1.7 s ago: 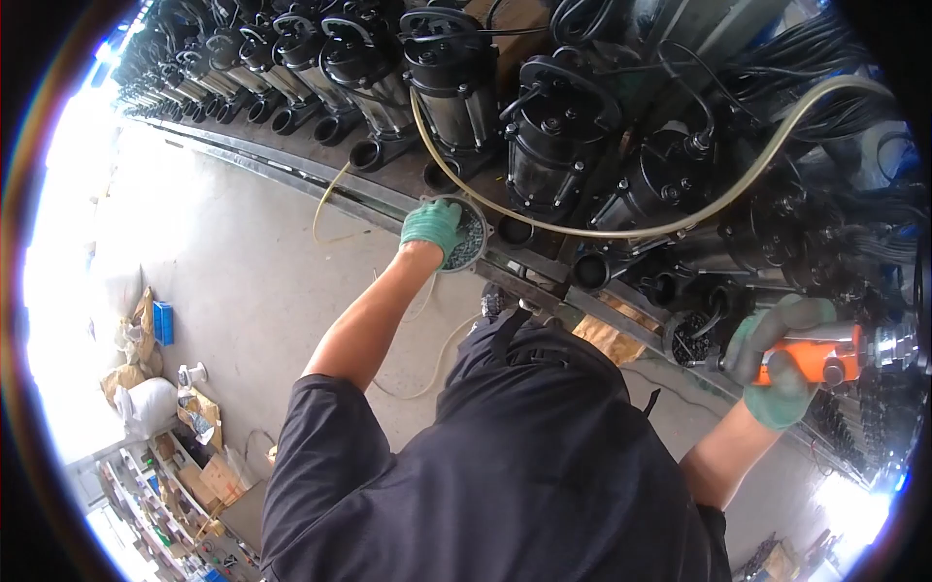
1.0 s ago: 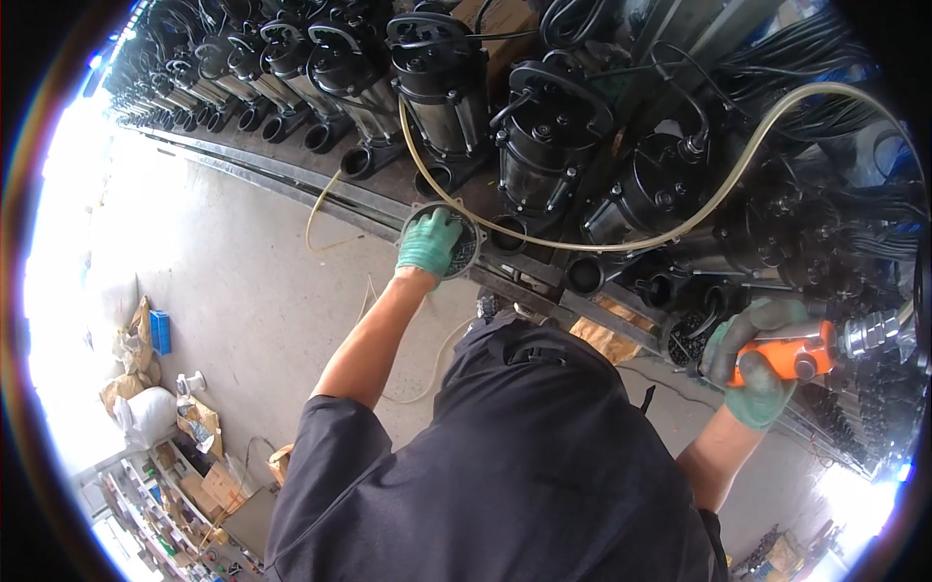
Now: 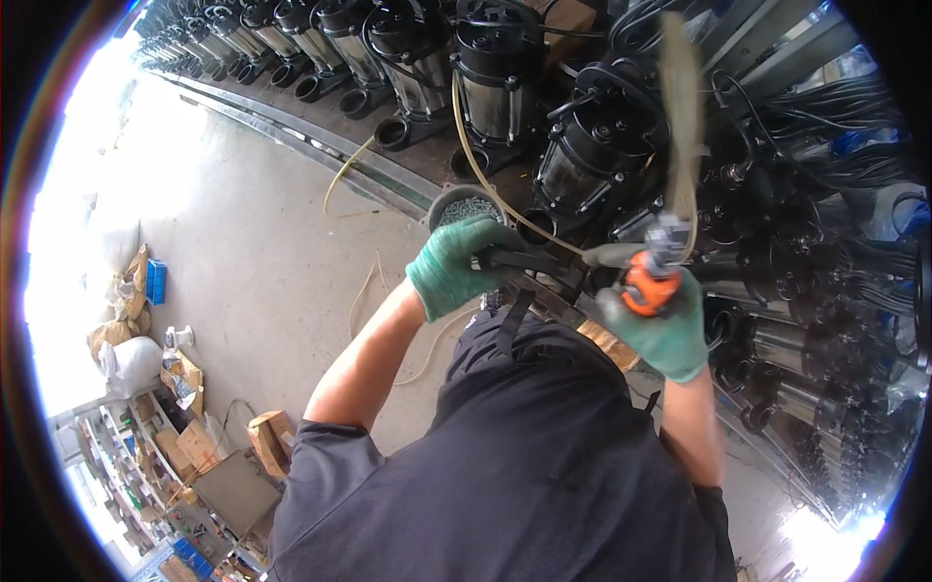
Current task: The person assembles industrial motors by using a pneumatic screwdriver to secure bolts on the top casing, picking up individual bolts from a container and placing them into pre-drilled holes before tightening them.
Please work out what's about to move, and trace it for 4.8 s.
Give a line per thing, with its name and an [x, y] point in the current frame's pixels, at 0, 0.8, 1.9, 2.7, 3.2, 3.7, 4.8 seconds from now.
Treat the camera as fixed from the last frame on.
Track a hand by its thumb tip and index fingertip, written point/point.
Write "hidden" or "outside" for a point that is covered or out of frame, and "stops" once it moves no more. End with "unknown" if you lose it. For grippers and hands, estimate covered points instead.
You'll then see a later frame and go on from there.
orange pneumatic screwdriver: [651, 285] [669, 312] [717, 326] [648, 346] [608, 366] [636, 357] [670, 295]
black curved motor handle: [536, 265] [587, 306] [680, 274] [562, 301] [580, 312] [599, 309] [636, 260]
yellowish air hose: [680, 87] [761, 135] [749, 130] [614, 96] [503, 157] [554, 123] [630, 105]
left hand: [511, 279]/[516, 245] [545, 323]/[554, 311] [467, 235]/[470, 230] [562, 276]/[556, 284] [554, 300]/[552, 290] [480, 266]/[475, 266] [516, 288]/[526, 278]
right hand: [609, 298]/[606, 261] [623, 309]/[648, 270] [661, 319]/[695, 295] [618, 355]/[628, 306] [615, 364]/[603, 321] [620, 358]/[624, 313] [629, 301]/[658, 268]

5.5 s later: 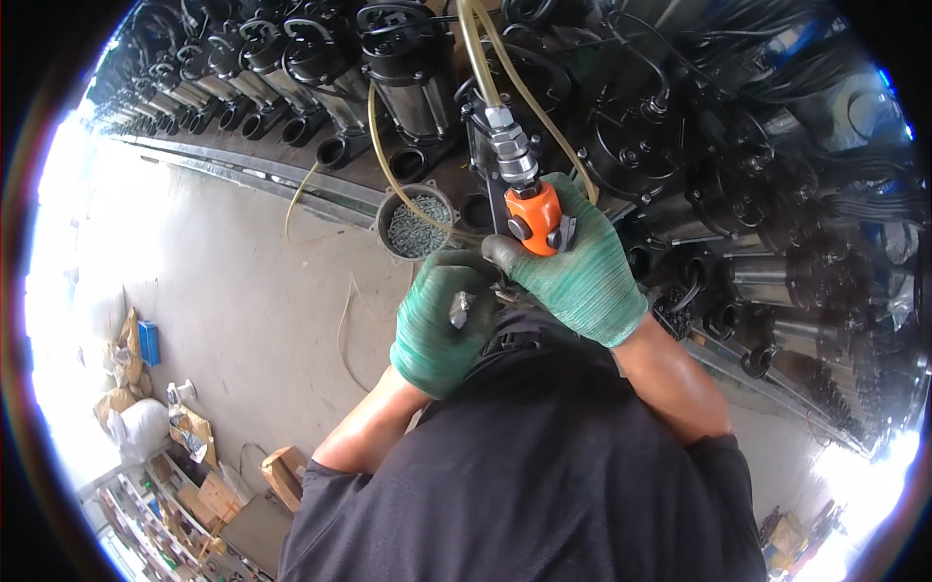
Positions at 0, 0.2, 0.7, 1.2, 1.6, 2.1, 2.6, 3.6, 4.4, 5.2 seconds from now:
orange pneumatic screwdriver: [534, 218] [535, 218] [525, 230] [522, 222] [513, 220] [508, 223] [478, 229] [513, 237] [691, 269] [758, 148]
black curved motor handle: [495, 211] [496, 217] [489, 247] [486, 236] [480, 234] [476, 233] [445, 243] [461, 247] [636, 201] [709, 130]
yellowish air hose: [517, 80] [520, 86] [517, 82] [512, 78] [505, 76] [506, 74] [481, 57] [399, 100] [502, 51] outside
small silver bolts: [460, 308] [465, 303] [472, 298] [479, 295] [485, 292] [481, 288] hidden hidden hidden hidden
left hand: [486, 295]/[483, 280] [451, 292]/[457, 299] [505, 304]/[490, 273] [498, 296]/[491, 267] [498, 299]/[486, 266] [486, 291]/[481, 278] [464, 306]/[461, 315] [374, 229]/[428, 204] [604, 174]/[633, 157] [610, 119]/[598, 98]
right hand: [491, 245]/[519, 207] [490, 250]/[512, 208] [481, 266]/[500, 221] [481, 257]/[495, 214] [472, 254]/[489, 214] [467, 252]/[488, 211] [439, 268]/[453, 231] [491, 292]/[474, 233] [662, 297]/[671, 230] [737, 185]/[728, 136]

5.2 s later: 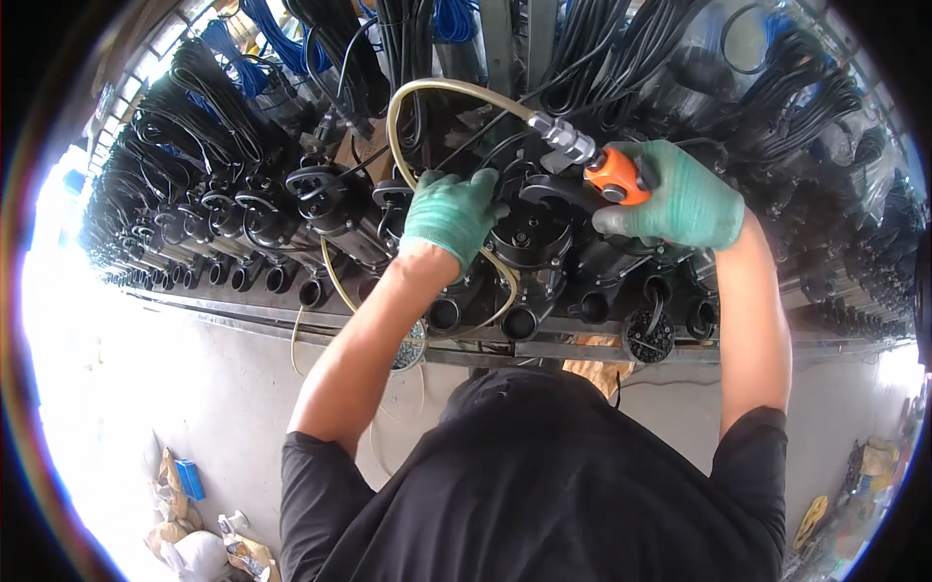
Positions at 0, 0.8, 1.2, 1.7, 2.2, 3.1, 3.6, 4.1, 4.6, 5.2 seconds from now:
orange pneumatic screwdriver: [616, 178] [551, 164] [551, 163] [559, 167] [559, 171] [558, 175] [551, 180] [547, 175] [576, 200] [584, 211]
black curved motor handle: [564, 189] [522, 181] [516, 182] [526, 185] [527, 187] [528, 197] [523, 202] [522, 200] [527, 213] [522, 210]
yellowish air hose: [395, 124] [365, 155] [371, 191] [368, 183] [379, 188] [373, 211] [357, 224] [364, 225] [369, 229] [378, 208]
left hand: [502, 207]/[488, 192] [496, 230]/[490, 213] [359, 177]/[365, 166] [416, 147]/[433, 139] [483, 216]/[528, 184] [506, 219]/[523, 196] [495, 222]/[520, 172] [498, 216]/[516, 175] [494, 218]/[510, 195] [477, 214]/[507, 197]
right hand: [601, 228]/[590, 179] [536, 207]/[540, 175] [538, 208]/[541, 176] [549, 208]/[555, 184] [545, 209]/[547, 183] [548, 217]/[539, 186] [548, 222]/[539, 195] [543, 218]/[534, 190] [569, 222]/[562, 192] [579, 236]/[570, 195]

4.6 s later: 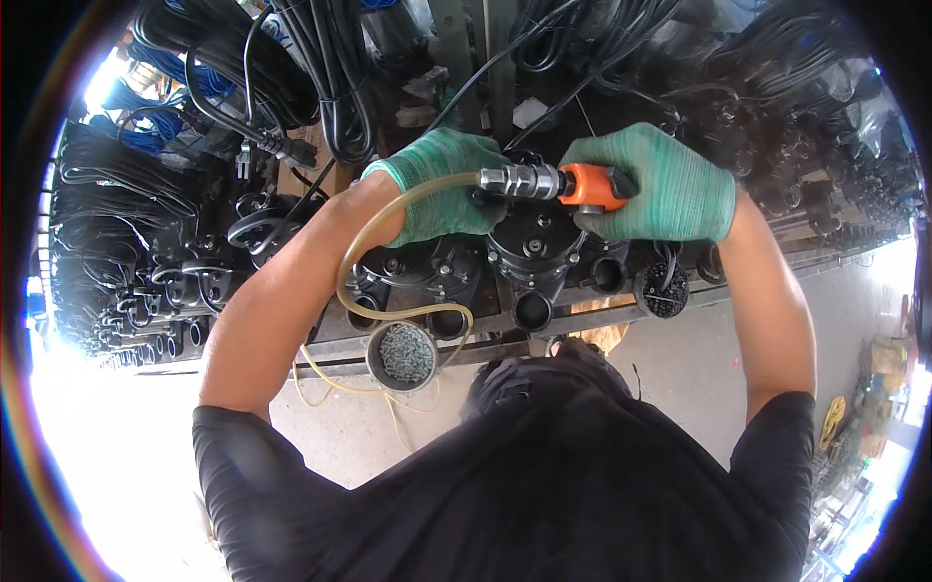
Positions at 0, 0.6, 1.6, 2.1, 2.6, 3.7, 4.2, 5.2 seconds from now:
orange pneumatic screwdriver: [593, 188] [603, 199] [623, 203] [634, 206] [569, 56] [520, 95] [470, 90] [432, 86]
yellowish air hose: [342, 284] [343, 248] [356, 234] [376, 232] [383, 187] [383, 174] [375, 152] [349, 161]
left hand: [488, 219]/[500, 185] [469, 223]/[499, 190] [475, 216]/[511, 191] [471, 205]/[524, 187] [477, 213]/[521, 182] [453, 196]/[491, 173] [503, 209]/[535, 186] [494, 212]/[523, 181]
right hand: [590, 219]/[572, 178] [602, 231]/[582, 180] [608, 226]/[599, 186] [608, 227]/[613, 185] [522, 5]/outside [470, 91]/[487, 28] [449, 100]/[439, 30] [409, 96]/[410, 35]

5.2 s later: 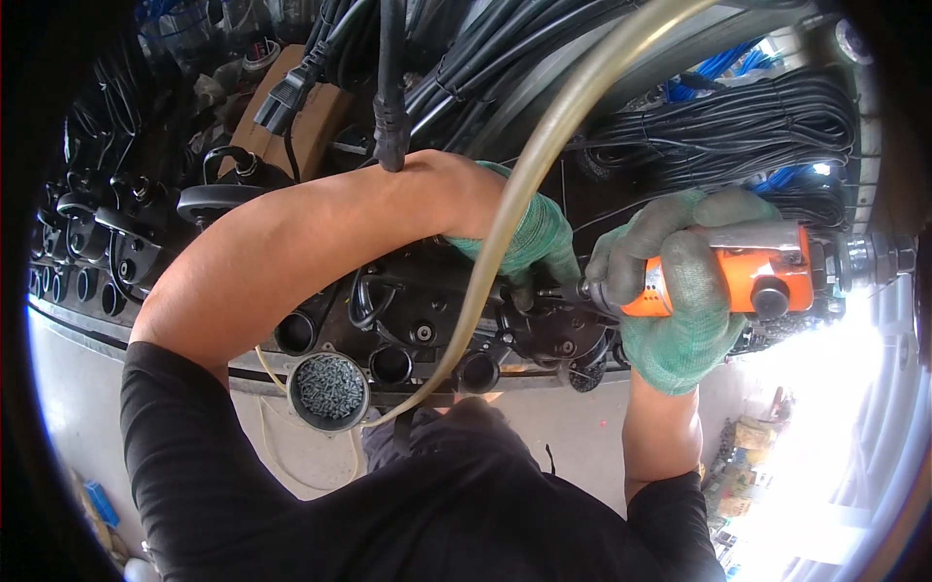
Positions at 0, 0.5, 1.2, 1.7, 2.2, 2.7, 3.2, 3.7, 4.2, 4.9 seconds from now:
orange pneumatic screwdriver: [721, 276] [716, 271] [717, 257] [769, 226] [667, 323] [635, 311] [643, 311] [629, 312] [637, 315] [777, 311]
black curved motor handle: [561, 297] [559, 298] [561, 300] [563, 286] [563, 286] [563, 286] [550, 272] [552, 273] [547, 281] [606, 307]
yellowish air hose: [502, 226] [415, 219] [425, 232] [470, 498] [586, 244] [472, 220] [487, 230] [509, 235] [559, 238] [742, 376]
left hand: [519, 292]/[542, 263] [524, 302]/[544, 275] [519, 297]/[536, 263] [530, 255]/[550, 233] [519, 226]/[521, 207] [529, 241]/[554, 184] [519, 311]/[536, 261] [523, 302]/[543, 251] [520, 298]/[545, 252] [577, 339]/[620, 288]
right hand: [680, 249]/[707, 184] [650, 232]/[679, 185] [626, 245]/[638, 219] [732, 266]/[730, 209] [640, 359]/[637, 317] [604, 347]/[601, 307] [610, 342]/[612, 308] [601, 341]/[601, 315] [617, 347]/[611, 311] [762, 328]/[769, 293]

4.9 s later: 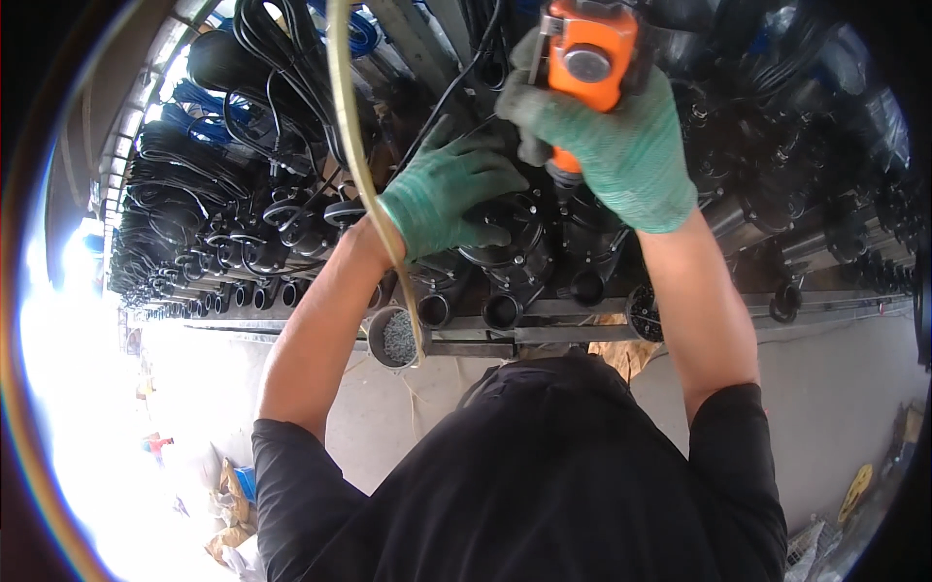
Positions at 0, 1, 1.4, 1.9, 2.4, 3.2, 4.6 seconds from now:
orange pneumatic screwdriver: [585, 73] [606, 105] [601, 117] [535, 124] [576, 77] [576, 79] [376, 108]
black curved motor handle: [510, 199] [520, 206] [450, 184] [450, 184] [450, 184] [498, 205] hidden
yellowish air hose: [357, 167] [386, 168] [431, 247] [375, 271] [340, 222] [388, 154] [300, 120]
left hand: [496, 238]/[522, 177] [508, 226]/[526, 195] [496, 187]/[505, 149] [380, 393]/[374, 388] [340, 326]/[331, 326] [496, 217]/[504, 188] [483, 221]/[492, 189]
right hand: [513, 104]/[519, 66] [528, 129]/[531, 85] [559, 111]/[565, 67] [486, 149]/[481, 121] [534, 45]/[538, 9] [518, 61]/[536, 54] [377, 160]/[378, 116]

